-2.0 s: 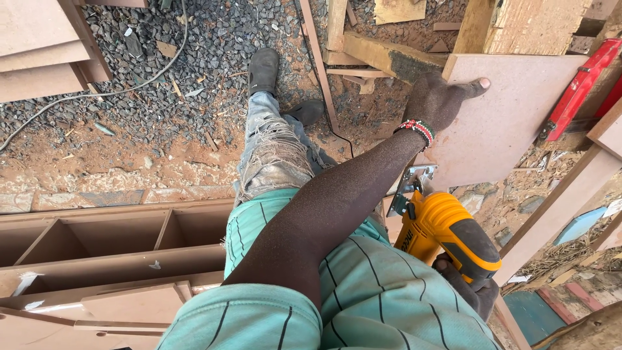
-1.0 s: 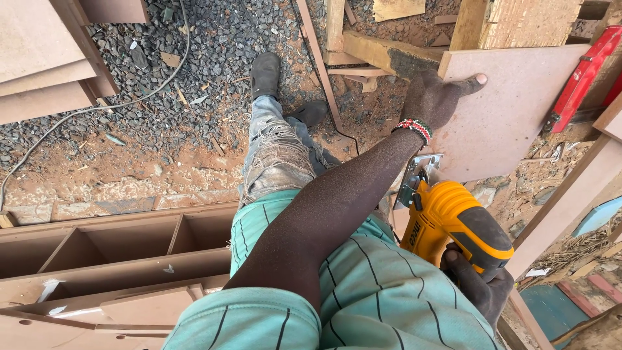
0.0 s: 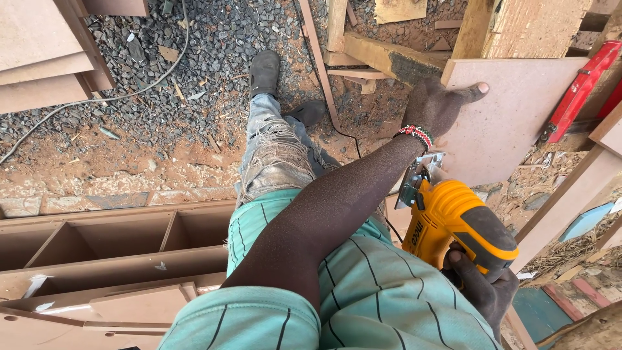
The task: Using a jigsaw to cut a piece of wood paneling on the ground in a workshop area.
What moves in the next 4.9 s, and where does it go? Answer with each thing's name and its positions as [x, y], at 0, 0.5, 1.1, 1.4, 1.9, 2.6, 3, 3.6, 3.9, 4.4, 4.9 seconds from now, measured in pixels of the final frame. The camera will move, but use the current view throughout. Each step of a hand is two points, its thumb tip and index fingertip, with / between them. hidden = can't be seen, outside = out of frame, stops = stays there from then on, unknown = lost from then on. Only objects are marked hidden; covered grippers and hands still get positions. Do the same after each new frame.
yellow jigsaw: [454, 221] [454, 220] [454, 217] [455, 214] [456, 212] [456, 207] [458, 214] [448, 262] [450, 250] [458, 221] [446, 224]
square MDF panel with orange stain: [496, 122] [494, 122] [494, 120] [494, 118] [496, 119] [496, 120] [483, 120] [421, 93] [445, 53] outside outside
square MDF panel with pencil marks: [610, 130] [610, 130] [610, 130] [610, 130] [610, 130] [610, 130] [610, 130] [610, 130] [610, 130] [610, 130] outside
left hand: [485, 84]/[441, 105] [483, 85]/[443, 110] [483, 84]/[455, 102] [483, 81]/[453, 100] [483, 83]/[448, 107] [479, 84]/[448, 101] [478, 83]/[441, 104] [382, 65]/[409, 51] [467, 0]/outside outside [619, 20]/[619, 13]
right hand: [454, 254]/[456, 247] [455, 252]/[457, 248] [455, 248]/[455, 245] [456, 244]/[455, 241] [457, 241]/[455, 241] [457, 238]/[456, 235] [457, 249]/[453, 241] [442, 290]/[445, 301] [444, 273]/[438, 274] [446, 239]/[433, 247] [438, 239]/[418, 247]

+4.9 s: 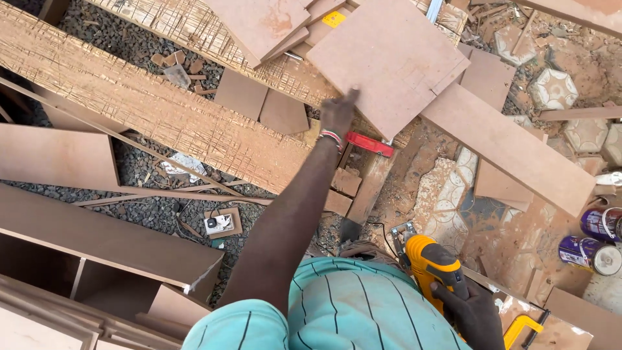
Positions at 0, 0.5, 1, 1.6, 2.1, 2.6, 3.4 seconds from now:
yellow jigsaw: [431, 262] [461, 258] [484, 234] [470, 228] [479, 235] [484, 248] [447, 277]
square MDF panel with pencil marks: [389, 58] [384, 75] [370, 242] [369, 239] [375, 224] [367, 203] [359, 206]
left hand: [343, 97]/[344, 87] [369, 111]/[356, 104] [327, 246]/[324, 226] [313, 247]/[316, 232] [321, 210]/[307, 207] [300, 206]/[305, 217] [317, 210]/[320, 209]
right hand: [433, 282]/[439, 295] [468, 281]/[474, 286] [495, 251]/[504, 254] [488, 251]/[493, 240] [493, 257]/[507, 254] [515, 283]/[500, 268] [472, 303]/[481, 293]

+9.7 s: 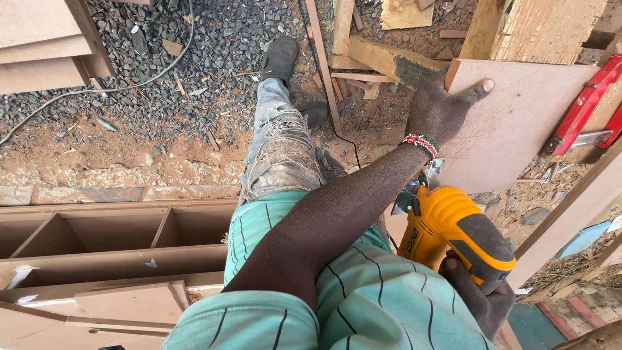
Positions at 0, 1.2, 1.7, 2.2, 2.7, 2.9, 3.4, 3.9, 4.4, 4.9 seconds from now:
yellow jigsaw: [451, 229] [447, 221] [452, 218] [457, 213] [442, 240] [424, 250] [450, 266] [453, 248] [469, 234] [410, 229]
square MDF panel with pencil marks: [502, 127] [491, 128] [492, 127] [495, 126] [494, 130] [494, 130] [457, 115] [445, 105] [600, 96] outside
left hand: [489, 82]/[447, 107] [477, 84]/[437, 105] [477, 84]/[454, 97] [481, 82]/[467, 87] [479, 75]/[457, 84] [477, 72]/[458, 75] [403, 38]/[415, 25] outside outside outside
right hand: [448, 259]/[452, 255] [446, 251]/[449, 243] [451, 249]/[454, 241] [454, 245]/[460, 233] [445, 286]/[450, 282] [432, 298]/[439, 287] [441, 289]/[436, 285] [447, 257]/[430, 265] [464, 242]/[446, 252] [416, 236]/[396, 236]

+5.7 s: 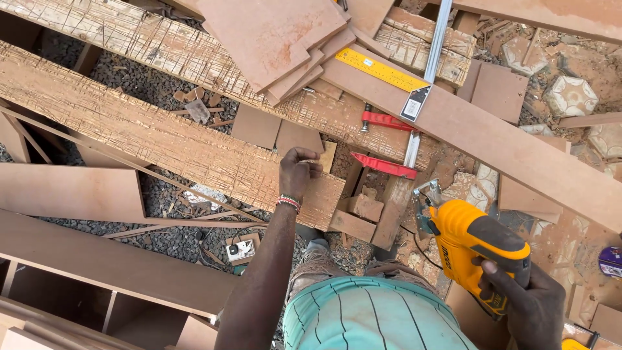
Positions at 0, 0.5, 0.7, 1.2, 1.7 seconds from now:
yellow jigsaw: [474, 243] [544, 259] [566, 271] outside outside
left hand: [304, 168]/[314, 156] [423, 211]/[412, 229] [494, 249]/[479, 219] [500, 287]/[481, 268] outside
right hand: [489, 263]/[487, 259] [568, 283]/[565, 276] [606, 287]/[588, 279] outside outside

